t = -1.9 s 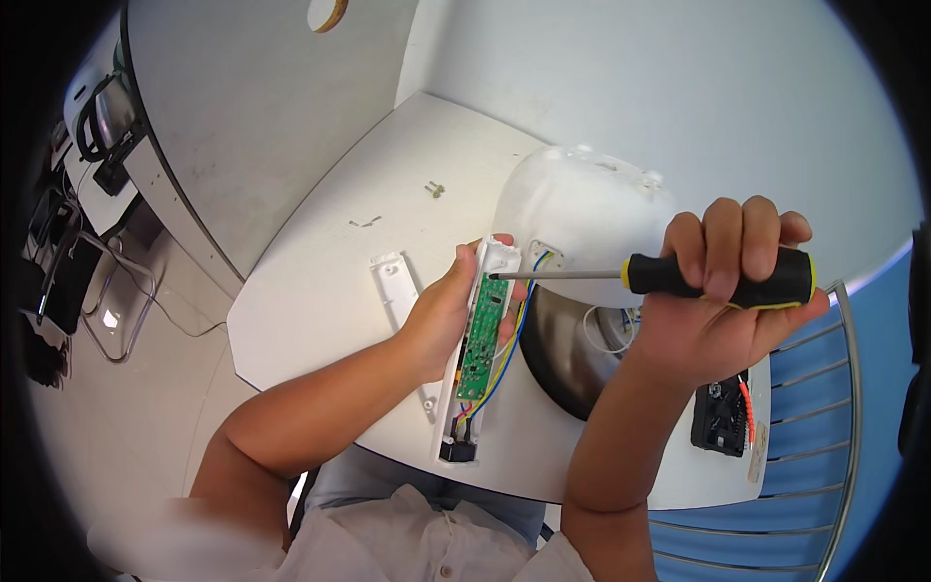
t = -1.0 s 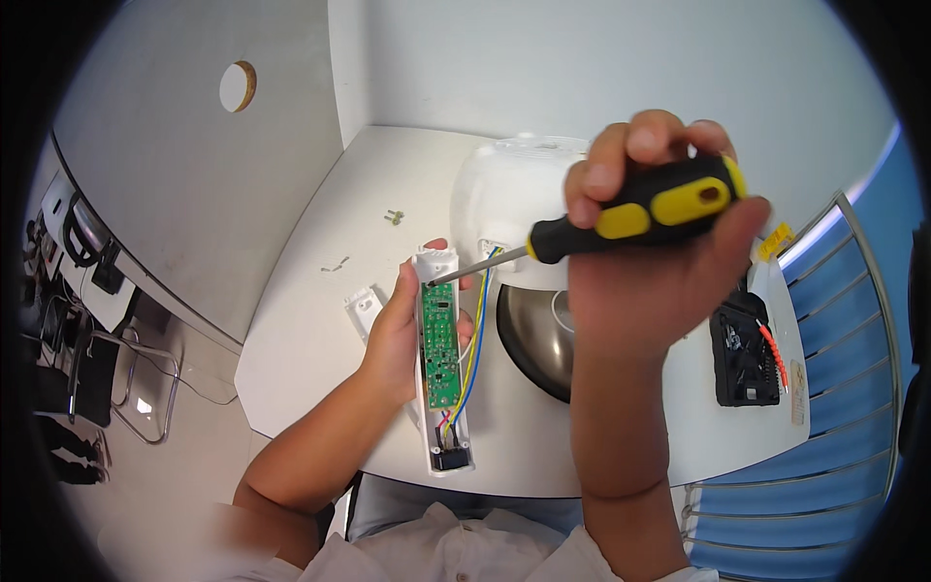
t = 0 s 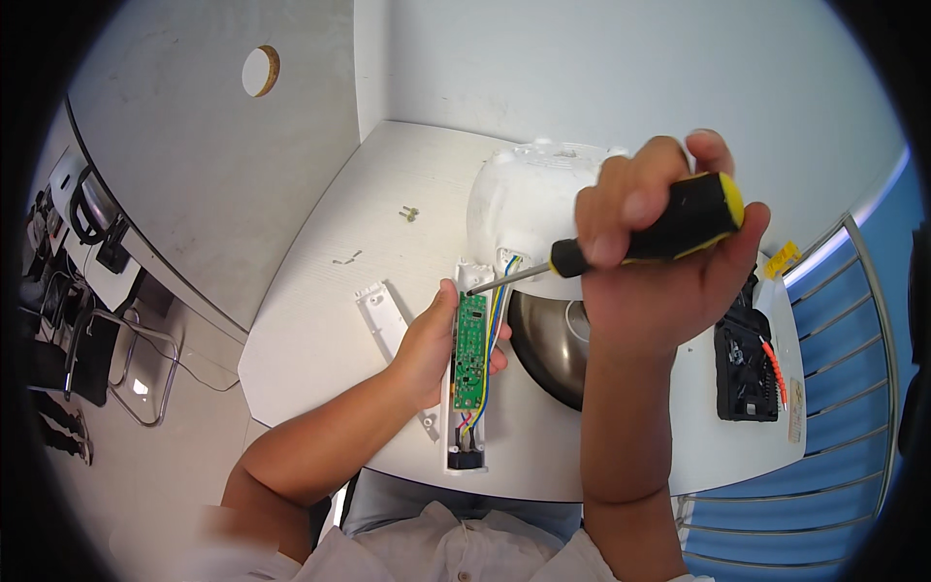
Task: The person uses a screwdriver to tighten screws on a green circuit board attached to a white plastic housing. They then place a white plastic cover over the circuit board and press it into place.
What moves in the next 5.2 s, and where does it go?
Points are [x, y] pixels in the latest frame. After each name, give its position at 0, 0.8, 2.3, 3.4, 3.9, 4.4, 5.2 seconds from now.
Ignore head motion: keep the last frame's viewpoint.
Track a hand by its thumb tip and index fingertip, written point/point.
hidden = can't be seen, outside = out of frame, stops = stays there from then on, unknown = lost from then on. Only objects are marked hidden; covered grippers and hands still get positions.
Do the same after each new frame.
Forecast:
black and yellow screwdriver: [618, 237] [646, 239] [644, 233] [683, 225] [668, 229] [648, 211] [659, 222]
left hand: [441, 276]/[499, 316] [428, 277]/[498, 292] [441, 273]/[503, 323] [437, 278]/[501, 330] stops
right hand: [778, 218]/[698, 138] [810, 287]/[764, 147] [805, 210]/[733, 148] [802, 238]/[730, 141] [797, 236]/[729, 147] [786, 211]/[713, 118] [777, 239]/[715, 132]

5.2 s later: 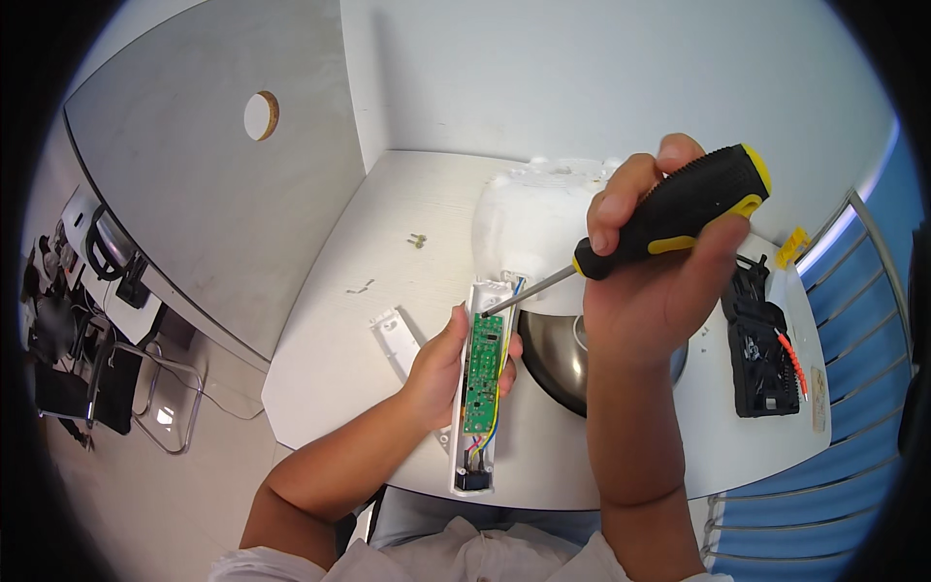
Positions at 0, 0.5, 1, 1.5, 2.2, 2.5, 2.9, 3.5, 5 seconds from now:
black and yellow screwdriver: [637, 233] [644, 234] [650, 235] [649, 237] [671, 242] [666, 287] [533, 322] [530, 331] [537, 333]
small dark screw: [483, 314] [467, 318] [465, 320] [463, 318] [468, 318] hidden hidden hidden hidden
left hand: [452, 303]/[516, 351] [456, 304]/[518, 347] [465, 308]/[516, 337] [463, 306]/[514, 332] [454, 303]/[517, 339] [455, 298]/[518, 341] [471, 302]/[511, 313] [479, 305]/[510, 315] [479, 306]/[513, 309]
right hand: [758, 234]/[686, 134] [770, 230]/[709, 129] [789, 246]/[715, 144] [786, 240]/[735, 129] [796, 228]/[753, 141] [635, 244]/[636, 213] [497, 319]/[515, 308] [501, 321]/[511, 311] [501, 318]/[519, 315]

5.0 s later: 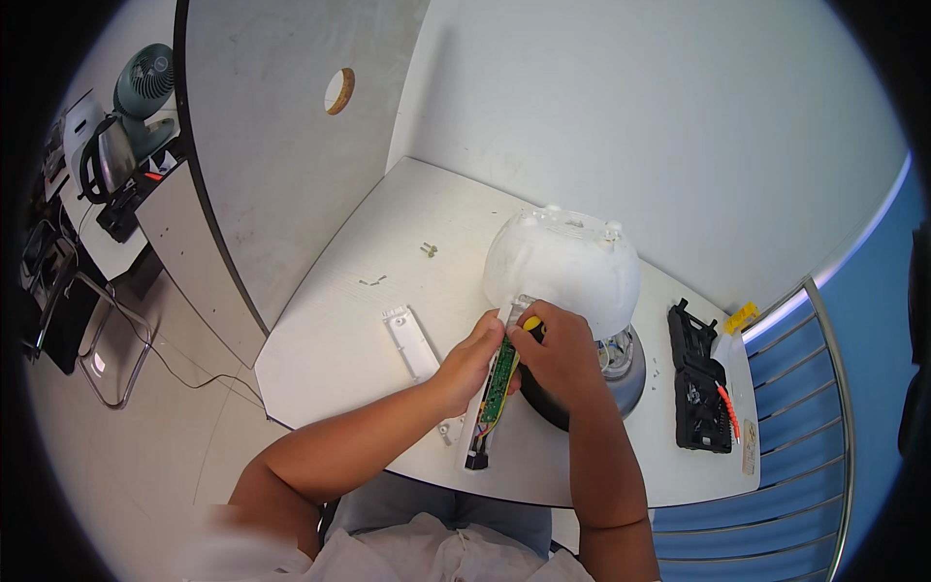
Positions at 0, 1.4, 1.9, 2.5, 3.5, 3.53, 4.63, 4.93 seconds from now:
black and yellow screwdriver: [535, 349] [578, 433] [709, 395] [647, 388] [622, 421] [622, 425] stops
white plastic housing with green circuit board: [496, 386] [473, 369] [478, 371] stops
left hand: [497, 318]/[518, 326] [481, 297]/[512, 328] [478, 300]/[512, 339] [498, 318]/[509, 319] [489, 308]/[510, 322] stops
right hand: [516, 331]/[527, 332] [508, 406]/[509, 402] [757, 367]/[758, 359] [771, 352]/[735, 360] [744, 422]/[715, 407] [743, 429]/[715, 413] [737, 452]/[708, 442] [743, 439]/[708, 436]

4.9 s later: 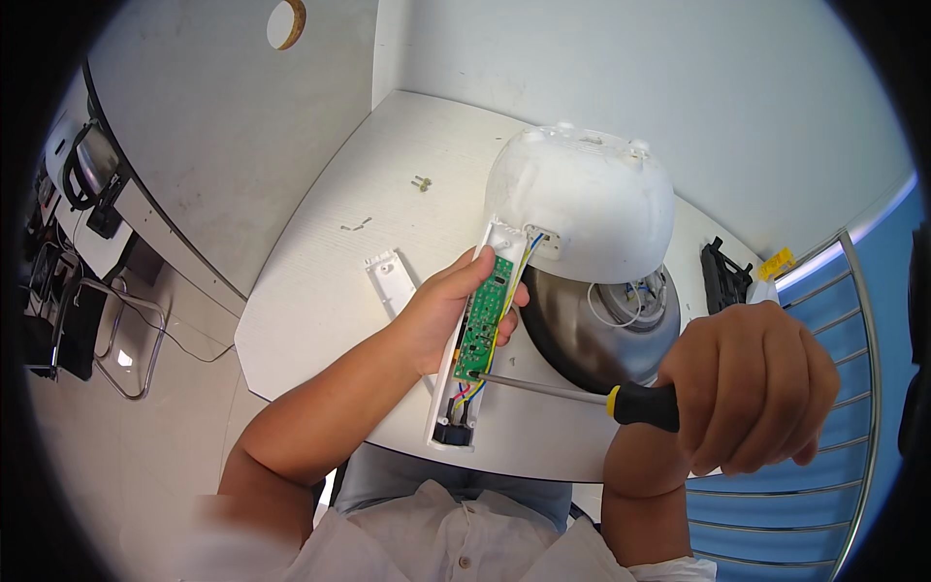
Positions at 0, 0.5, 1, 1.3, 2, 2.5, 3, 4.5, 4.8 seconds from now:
black and yellow screwdriver: [655, 407] [675, 408] [666, 404] [665, 391] [663, 364] [672, 346] [667, 344] [666, 357] [648, 373]
left hand: [482, 243]/[518, 265] [482, 243]/[515, 262] [482, 244]/[514, 262] [485, 244]/[515, 261] [479, 241]/[505, 256] [474, 237]/[499, 250] [469, 237]/[495, 252] [474, 244]/[507, 261] [474, 247]/[506, 263]
right hand: [816, 459]/[772, 447] [829, 450]/[790, 449] [828, 442]/[784, 444] [823, 428]/[785, 423] [841, 365]/[793, 362] [844, 322]/[794, 309] [834, 327]/[793, 246] [827, 358]/[810, 301] [819, 353]/[829, 312]

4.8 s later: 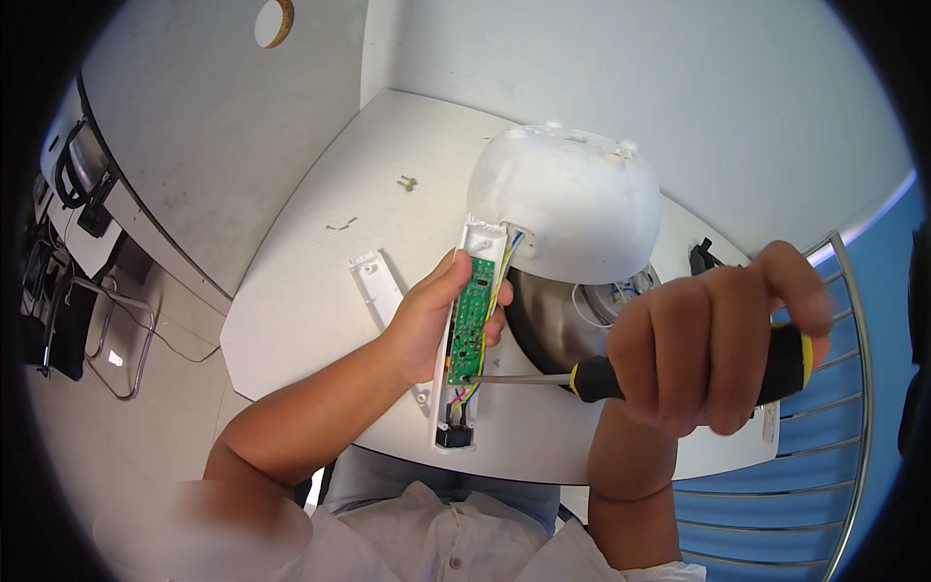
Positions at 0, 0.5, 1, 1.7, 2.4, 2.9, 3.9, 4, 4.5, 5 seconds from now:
black and yellow screwdriver: [633, 377] [629, 395] [632, 387] [625, 382] [641, 354] [644, 357] [652, 338] [653, 336] [651, 327] [654, 300]
left hand: [457, 248]/[490, 264] [453, 247]/[489, 262] [456, 247]/[487, 262] [451, 244]/[482, 258] [449, 242]/[480, 257] stops
right hand: [810, 358]/[821, 316] [805, 395]/[827, 368] [807, 424]/[795, 360] [814, 416]/[795, 334] [827, 373]/[801, 295] [814, 368]/[815, 283] [806, 364]/[814, 238] [806, 387]/[813, 224] [800, 349]/[780, 213] [796, 316]/[762, 194]

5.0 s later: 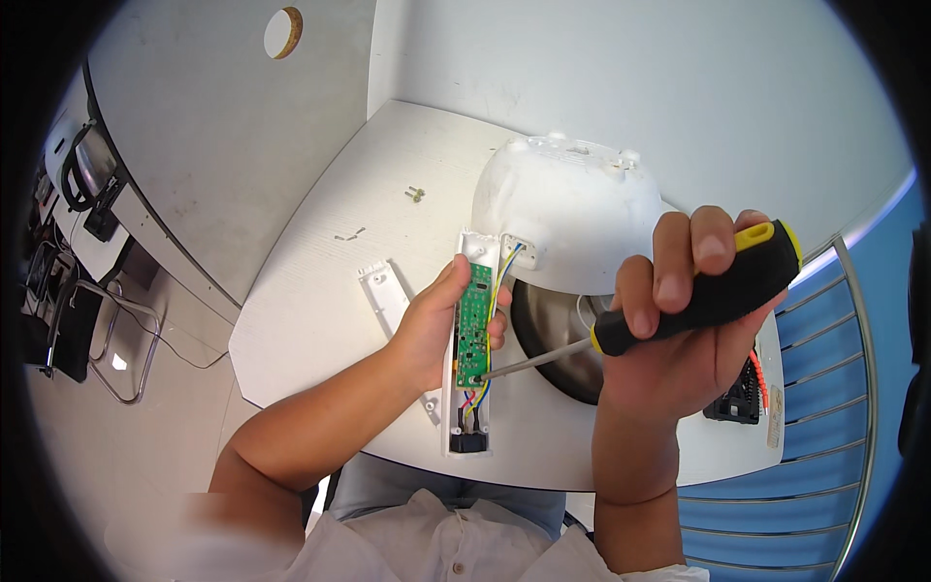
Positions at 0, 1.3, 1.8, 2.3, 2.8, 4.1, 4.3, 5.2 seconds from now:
black and yellow screwdriver: [658, 308] [658, 315] [652, 307] [648, 307] [670, 319] [625, 444] [615, 464] [615, 464]
left hand: [450, 251]/[500, 290] [455, 254]/[496, 273] [452, 251]/[496, 277] [454, 255]/[495, 277] [450, 247]/[506, 291] [471, 253]/[492, 266] stops
right hand: [795, 321]/[761, 203] [789, 322]/[766, 180] [784, 315]/[751, 163] [785, 305]/[755, 158] [808, 320]/[786, 210] [485, 378]/[497, 374] stops

